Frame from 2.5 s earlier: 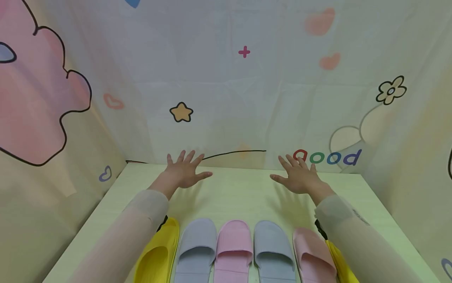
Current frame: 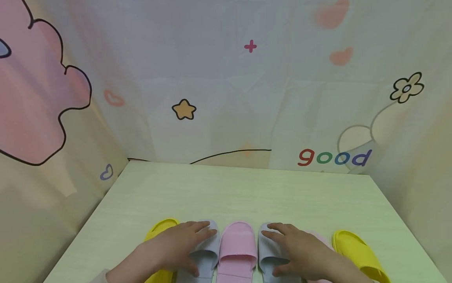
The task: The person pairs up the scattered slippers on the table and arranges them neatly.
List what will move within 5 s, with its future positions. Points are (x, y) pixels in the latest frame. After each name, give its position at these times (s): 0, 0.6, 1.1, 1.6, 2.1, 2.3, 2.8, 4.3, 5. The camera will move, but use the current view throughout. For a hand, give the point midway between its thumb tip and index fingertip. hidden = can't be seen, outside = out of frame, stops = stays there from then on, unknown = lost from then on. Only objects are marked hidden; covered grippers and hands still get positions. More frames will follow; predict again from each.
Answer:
grey slipper: (198, 255) (198, 255) (198, 255) (198, 255) (198, 254) (198, 253) (200, 248) (204, 233) (207, 225)
grey slipper: (278, 259) (278, 259) (278, 259) (279, 258) (278, 258) (278, 258) (278, 253) (276, 242) (275, 237)
left hand: (213, 246) (217, 256) (224, 264) (224, 263) (223, 262) (223, 260) (224, 259) (215, 244) (218, 235)
right hand: (265, 245) (262, 257) (259, 264) (257, 265) (256, 264) (258, 263) (260, 259) (263, 253) (262, 247)

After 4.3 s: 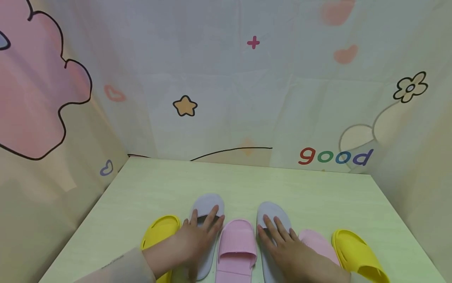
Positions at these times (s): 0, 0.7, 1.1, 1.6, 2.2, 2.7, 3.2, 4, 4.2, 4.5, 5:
grey slipper: (204, 230) (207, 222) (209, 217) (211, 212) (213, 206) (215, 203) (216, 199) (220, 194) stops
grey slipper: (275, 240) (274, 235) (274, 230) (272, 222) (270, 215) hidden hidden hidden (265, 200) hidden hidden
left hand: (215, 241) (218, 232) (220, 226) (222, 218) (224, 213) (226, 208) (228, 204) (230, 199) stops
right hand: (262, 251) (262, 245) (263, 238) (261, 229) (260, 220) unknown

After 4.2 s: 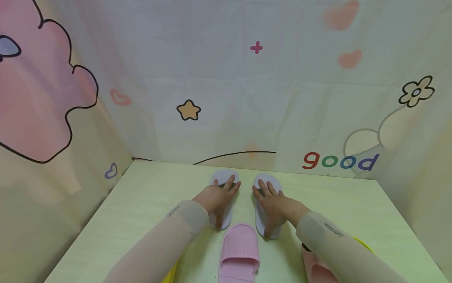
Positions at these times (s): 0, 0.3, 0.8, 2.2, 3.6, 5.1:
grey slipper: (268, 204) hidden hidden (266, 200) (264, 199) (259, 198)
left hand: (233, 201) (234, 200) (234, 200) (226, 187) (228, 186) (231, 186)

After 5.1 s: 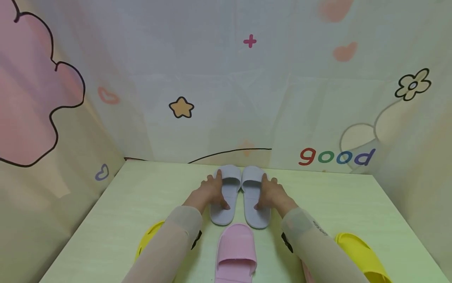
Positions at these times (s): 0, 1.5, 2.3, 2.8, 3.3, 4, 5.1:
pink slipper: (236, 261) (236, 261) (236, 261) (236, 261) (236, 262) (243, 263) (280, 262)
pink slipper: (308, 272) (308, 272) (308, 272) (308, 272) (325, 273) (324, 271) (329, 271)
left hand: (227, 184) (239, 183) (250, 213) (251, 234) (246, 248) (257, 252) (291, 249)
right hand: (260, 186) (261, 184) (286, 213) (296, 234) (303, 246) (303, 246) (308, 244)

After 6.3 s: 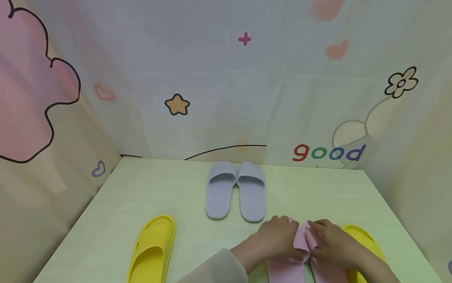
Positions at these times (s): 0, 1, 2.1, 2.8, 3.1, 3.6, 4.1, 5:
pink slipper: (287, 255) (286, 252) (287, 251) (286, 243) (285, 238) (285, 233) (285, 225) (284, 213)
pink slipper: (326, 255) (323, 254) (324, 254) (323, 250) (323, 244) (321, 238) (320, 232) (318, 219)
left hand: (298, 238) (303, 248) (308, 267) (301, 255) (297, 252) (295, 244) (295, 234) (294, 220)
right hand: (306, 232) (308, 255) (306, 270) (306, 262) (308, 255) (308, 247) (313, 236) (312, 222)

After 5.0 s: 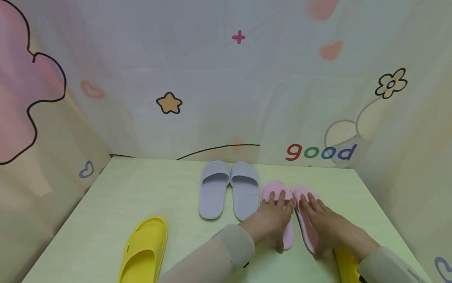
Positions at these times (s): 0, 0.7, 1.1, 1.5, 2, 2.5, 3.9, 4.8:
pink slipper: (278, 213) (276, 205) (276, 201) (275, 198) hidden hidden (275, 197) (275, 197)
pink slipper: (311, 218) (307, 208) (306, 203) (304, 200) stops
right hand: (305, 221) (299, 209) (299, 204) (298, 202) unknown

